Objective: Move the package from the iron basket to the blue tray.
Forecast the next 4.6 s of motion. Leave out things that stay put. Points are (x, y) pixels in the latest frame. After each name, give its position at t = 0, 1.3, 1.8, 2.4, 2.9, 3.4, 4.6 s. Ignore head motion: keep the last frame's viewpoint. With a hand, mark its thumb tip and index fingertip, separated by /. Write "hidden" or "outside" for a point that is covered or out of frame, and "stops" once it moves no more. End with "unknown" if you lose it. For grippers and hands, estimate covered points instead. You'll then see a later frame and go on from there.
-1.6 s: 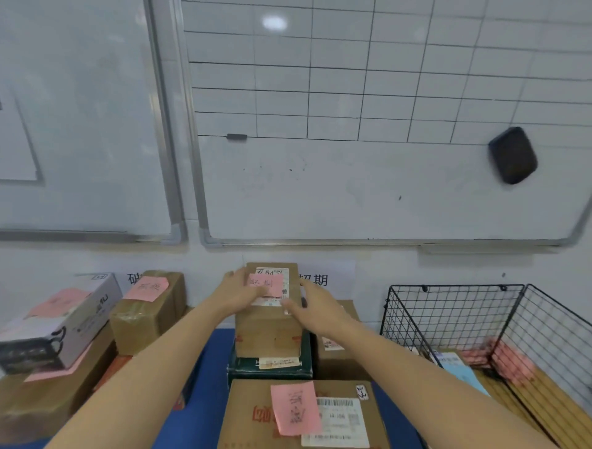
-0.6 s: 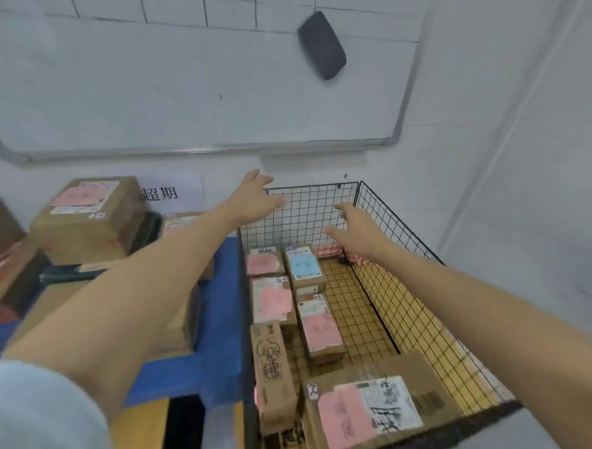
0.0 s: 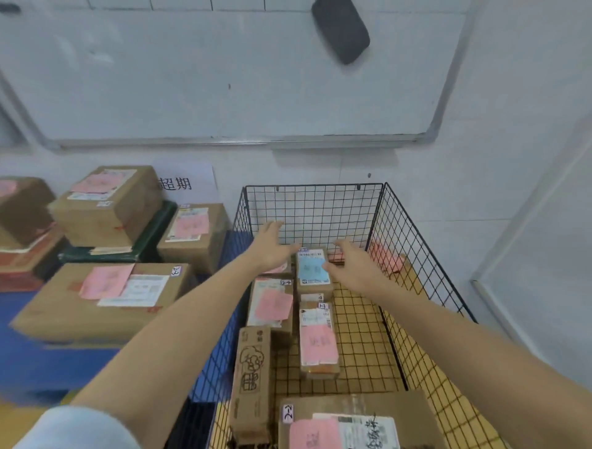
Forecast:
small taped box with pink note, tag 2-4: (272, 307) (284, 280) (320, 267) (322, 262) (317, 224) (258, 172) (175, 195)
left hand: (298, 244)/(281, 220) (285, 267)/(267, 254) (314, 280)/(301, 239) (323, 268)/(305, 243) (312, 222)/(294, 200) (252, 158)/(226, 136) (165, 191)/(153, 179)
right hand: (324, 263)/(334, 240) (294, 285)/(305, 252) (332, 281)/(342, 240) (335, 271)/(337, 250) (326, 230)/(342, 203) (285, 174)/(307, 143) (166, 206)/(178, 178)

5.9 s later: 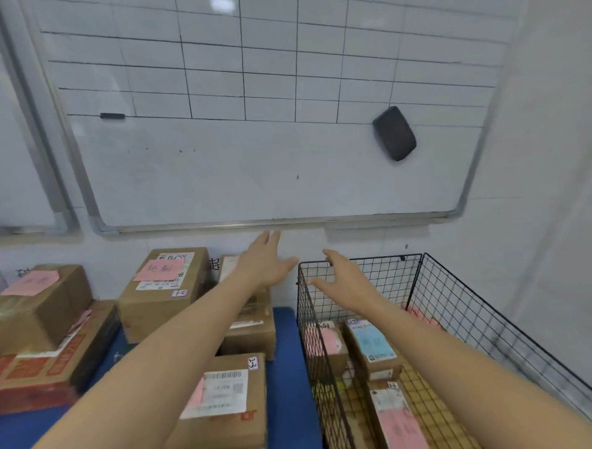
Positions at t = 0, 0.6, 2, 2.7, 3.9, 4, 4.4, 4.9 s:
brown box with blue note: (371, 347) (371, 347) (382, 331) (395, 323) (150, 409) (146, 403) (121, 396) (155, 375)
left hand: (297, 255)/(276, 226) (385, 309)/(358, 285) (393, 344)/(363, 318) (399, 339)/(357, 288) (149, 439)/(89, 392) (141, 432)/(84, 388) (126, 403)/(75, 381) (139, 389)/(131, 379)
right hand: (309, 276)/(324, 245) (404, 316)/(403, 291) (390, 341)/(387, 319) (427, 341)/(426, 297) (236, 448)/(238, 371) (213, 438)/(219, 364) (155, 448)/(155, 384) (150, 414)/(188, 346)

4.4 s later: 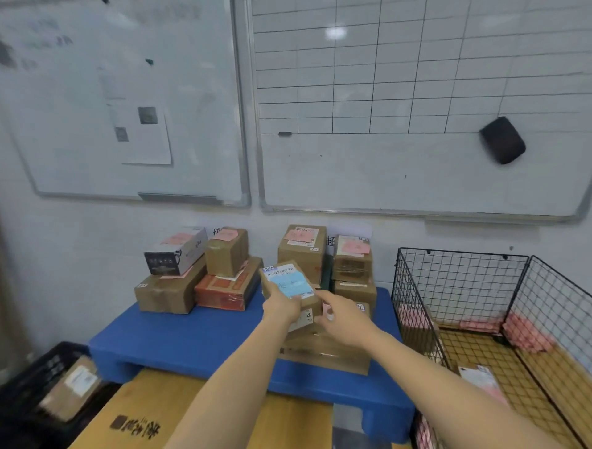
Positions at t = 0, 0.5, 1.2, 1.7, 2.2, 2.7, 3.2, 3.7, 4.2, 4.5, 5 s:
brown box with blue note: (290, 292) (304, 290) (303, 290) (301, 291) stops
narrow box with pink note and white label: (484, 384) (484, 384) (484, 384) (484, 384) (484, 384) (484, 384) (484, 384) (488, 393) (486, 318) (493, 291) (461, 271)
left hand: (294, 295)/(267, 280) (298, 293)/(290, 289) (293, 279)/(275, 265) (295, 286)/(275, 269) (334, 251)/(310, 224) (493, 268)/(464, 242) (501, 361)/(461, 331) (494, 413)/(459, 363) (492, 335)/(460, 299) (494, 303)/(468, 274) (457, 281)/(434, 255)
right hand: (315, 315)/(312, 286) (307, 303)/(325, 276) (318, 289)/(324, 272) (316, 295)/(324, 275) (351, 271)/(364, 246) (494, 291)/(502, 268) (490, 364)/(490, 342) (487, 390)/(484, 372) (491, 325)/(489, 305) (498, 299)/(498, 276) (474, 272)/(479, 250)

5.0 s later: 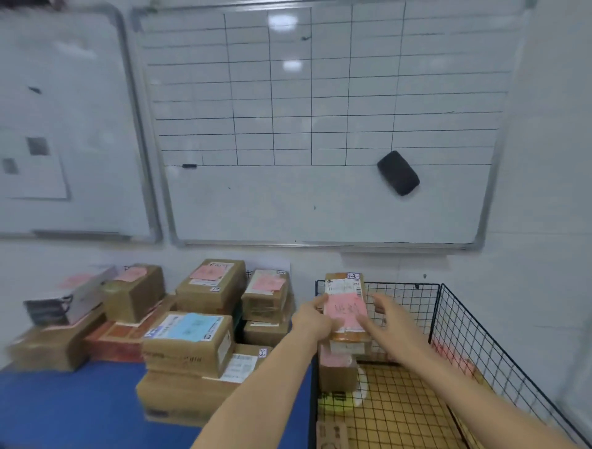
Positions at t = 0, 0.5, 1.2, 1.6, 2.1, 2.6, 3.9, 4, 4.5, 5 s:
narrow box with pink note and white label: (345, 312) (270, 280) (204, 275) (206, 273) (208, 266) stops
small cube box with pink note marked 9500: (338, 369) (338, 369) hidden hidden hidden hidden (338, 356) (339, 356) (349, 363) (363, 379)
left hand: (342, 323)/(327, 294) (266, 287)/(255, 263) (198, 264)/(206, 249) (197, 268)/(198, 257) (203, 264)/(204, 259) (206, 241)/(203, 229) (350, 354)/(346, 340) (345, 357)/(339, 345) (345, 359)/(336, 348) (372, 381)/(350, 357)
right hand: (354, 314)/(364, 288) (303, 280)/(310, 260) (195, 274)/(208, 250) (190, 283)/(207, 256) (198, 273)/(211, 252) (221, 252)/(236, 235) (357, 351)/(357, 341) (352, 354)/(352, 338) (358, 364)/(360, 351) (374, 380)/(375, 359)

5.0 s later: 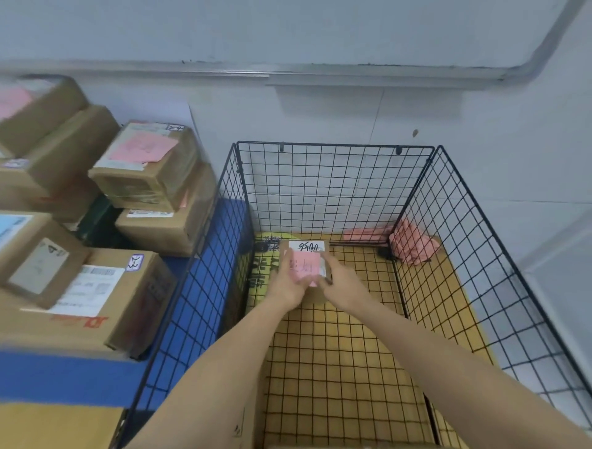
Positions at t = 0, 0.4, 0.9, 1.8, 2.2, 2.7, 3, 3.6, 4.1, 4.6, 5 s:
small cube box with pink note marked 9500: (307, 267) (310, 249) (303, 222) (152, 241) (129, 219) (77, 158) (70, 107) (67, 99) (93, 109) (108, 112) (106, 112)
left hand: (312, 277)/(289, 246) (312, 252)/(287, 219) (297, 222)/(268, 163) (102, 256)/(77, 148) (74, 222)/(45, 126) (23, 140)/outside (22, 80)/(13, 37) (51, 76)/(46, 51) (73, 85)/(68, 68) (85, 90)/(79, 70) (39, 44)/(27, 10)
right hand: (315, 276)/(322, 248) (320, 245)/(334, 222) (326, 227)/(366, 177) (138, 285)/(251, 182) (105, 264)/(212, 153) (55, 172)/(138, 93) (37, 100)/(119, 52) (5, 78)/(44, 37) (68, 107)/(86, 67) (95, 108)/(114, 77) (93, 92)/(128, 60)

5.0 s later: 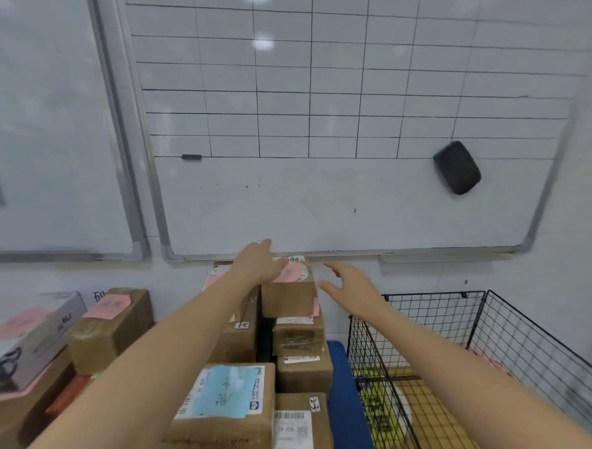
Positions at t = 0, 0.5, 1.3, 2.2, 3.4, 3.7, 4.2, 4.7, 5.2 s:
long box with cartoon print and pink note: outside outside outside outside outside (483, 443) (509, 405) (519, 384) (534, 361)
left hand: (286, 255)/(267, 235) (366, 280)/(346, 252) (473, 427)/(429, 391) outside outside outside/(405, 401) (471, 412)/(427, 369) (467, 388)/(422, 348) (462, 357)/(423, 327)
right hand: (318, 279)/(325, 258) (380, 304)/(390, 274) (477, 445)/(460, 391) outside outside outside/(456, 414) (487, 412)/(474, 375) (491, 393)/(477, 349) (501, 364)/(485, 318)

